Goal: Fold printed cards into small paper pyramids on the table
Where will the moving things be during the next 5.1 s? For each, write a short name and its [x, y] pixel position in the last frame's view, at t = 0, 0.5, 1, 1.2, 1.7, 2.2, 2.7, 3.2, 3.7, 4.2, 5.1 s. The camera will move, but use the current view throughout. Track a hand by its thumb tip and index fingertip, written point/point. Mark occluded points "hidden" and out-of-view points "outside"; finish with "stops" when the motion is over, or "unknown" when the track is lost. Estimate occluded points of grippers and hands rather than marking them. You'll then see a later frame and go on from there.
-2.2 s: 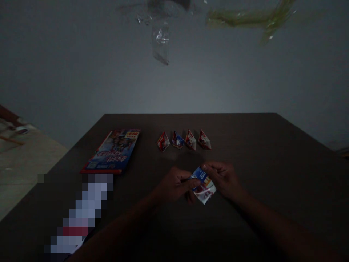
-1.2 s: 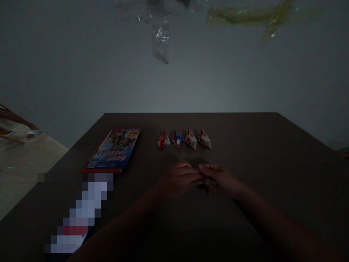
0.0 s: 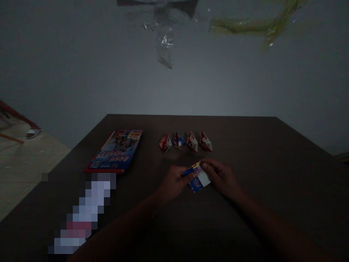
colorful folded printed paper: [197, 178] [201, 180] [200, 178] [200, 181] [199, 180] [200, 179] [201, 175] [197, 167] [201, 177] [198, 176] [193, 176]
left hand: [199, 174]/[198, 181] [203, 176]/[202, 182] [201, 175]/[200, 181] [202, 177]/[201, 185] [202, 177]/[201, 184] [201, 175]/[201, 181] [197, 169]/[191, 187] [190, 164]/[190, 181] [199, 194]/[202, 182] [199, 189]/[199, 183] [187, 180]/[186, 179]
right hand: [203, 166]/[199, 167] [205, 165]/[200, 167] [207, 164]/[201, 159] [204, 165]/[200, 167] [204, 165]/[200, 165] [204, 165]/[200, 168] [206, 165]/[200, 164] [201, 169]/[198, 167] [201, 177]/[197, 173] [204, 177]/[199, 168] [203, 181]/[199, 181]

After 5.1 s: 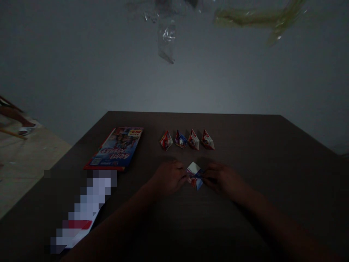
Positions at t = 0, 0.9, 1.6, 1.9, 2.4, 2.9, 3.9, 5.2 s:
left hand: [188, 178]/[187, 177] [187, 170]/[185, 173] [195, 174]/[192, 174] [195, 173]/[192, 173] [196, 176]/[192, 177] [188, 175]/[187, 176] [189, 174]/[185, 176] [194, 171]/[189, 173]
right hand: [204, 179]/[200, 179] [202, 172]/[204, 174] [200, 174]/[201, 176] [200, 173]/[202, 174] [204, 177]/[201, 177] [207, 173]/[206, 175] [200, 175]/[200, 174] [200, 169]/[203, 173]

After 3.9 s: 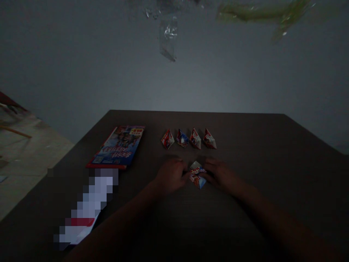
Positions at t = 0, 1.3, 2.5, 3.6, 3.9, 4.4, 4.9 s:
right hand: [201, 174]/[202, 174] [201, 168]/[204, 172] stops

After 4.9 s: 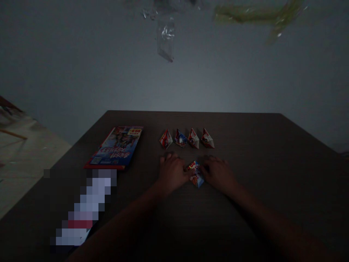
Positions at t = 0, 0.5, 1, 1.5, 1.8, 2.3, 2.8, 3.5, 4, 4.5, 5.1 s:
colorful folded printed paper: [195, 174] [195, 173] [196, 174] [197, 174] [197, 174] [198, 174] [199, 174] [199, 174] [199, 172] [197, 170] [196, 156]
left hand: [194, 171]/[183, 171] [185, 170]/[179, 172] [192, 176]/[193, 172] [195, 181]/[198, 174] [196, 180]/[197, 176] [194, 181]/[197, 176] [193, 181]/[198, 175] [200, 189]/[198, 178] [201, 188]/[197, 175] [203, 185]/[196, 174] [191, 164]/[188, 167]
right hand: [201, 166]/[204, 171] [201, 166]/[205, 170] [201, 166]/[205, 171] [199, 168]/[206, 172] [199, 170]/[206, 172] [200, 169]/[206, 173] [204, 170]/[209, 174] [212, 172]/[212, 173] [210, 169]/[211, 174] [203, 168]/[207, 175] [202, 166]/[202, 168]

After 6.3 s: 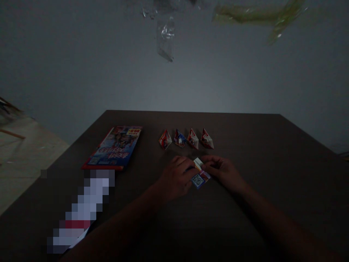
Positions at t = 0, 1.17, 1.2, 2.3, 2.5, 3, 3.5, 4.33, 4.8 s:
colorful folded printed paper: [200, 173] [192, 170] [192, 170] [191, 168] stops
left hand: [191, 178]/[200, 172] [190, 178]/[192, 172] [190, 178]/[191, 172] [184, 169]/[183, 171] [184, 169]/[183, 170] [185, 168]/[181, 168] [184, 169]/[181, 169] [191, 171]/[181, 169] [191, 171]/[182, 169]
right hand: [201, 167]/[200, 161] [200, 180]/[196, 176] [200, 180]/[195, 176] [198, 169]/[200, 174] [198, 169]/[200, 173] [198, 168]/[201, 172] [198, 167]/[202, 171] [196, 167]/[201, 172] [194, 169]/[201, 173]

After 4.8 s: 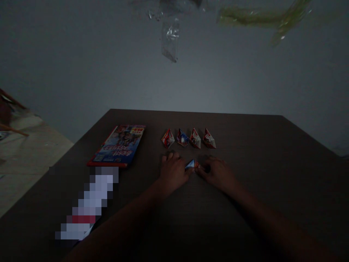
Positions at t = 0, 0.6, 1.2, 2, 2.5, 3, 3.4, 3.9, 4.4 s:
colorful folded printed paper: [193, 166] [193, 167] [193, 165] [195, 161] [196, 161] [195, 160] [196, 159] [199, 160] [195, 168]
left hand: [194, 169]/[184, 168] [186, 170]/[180, 170] [192, 171]/[190, 165] [197, 168]/[188, 160] [201, 167]/[187, 161] [199, 166]/[182, 161] [198, 167]/[187, 159] [195, 169]/[194, 155] [192, 156]/[193, 164]
right hand: [197, 168]/[203, 172] [198, 168]/[204, 173] [198, 170]/[204, 172] [201, 170]/[199, 166] [201, 169]/[203, 172] [206, 163]/[200, 171] [207, 162]/[205, 173] [209, 161]/[210, 171] [202, 166]/[205, 179]

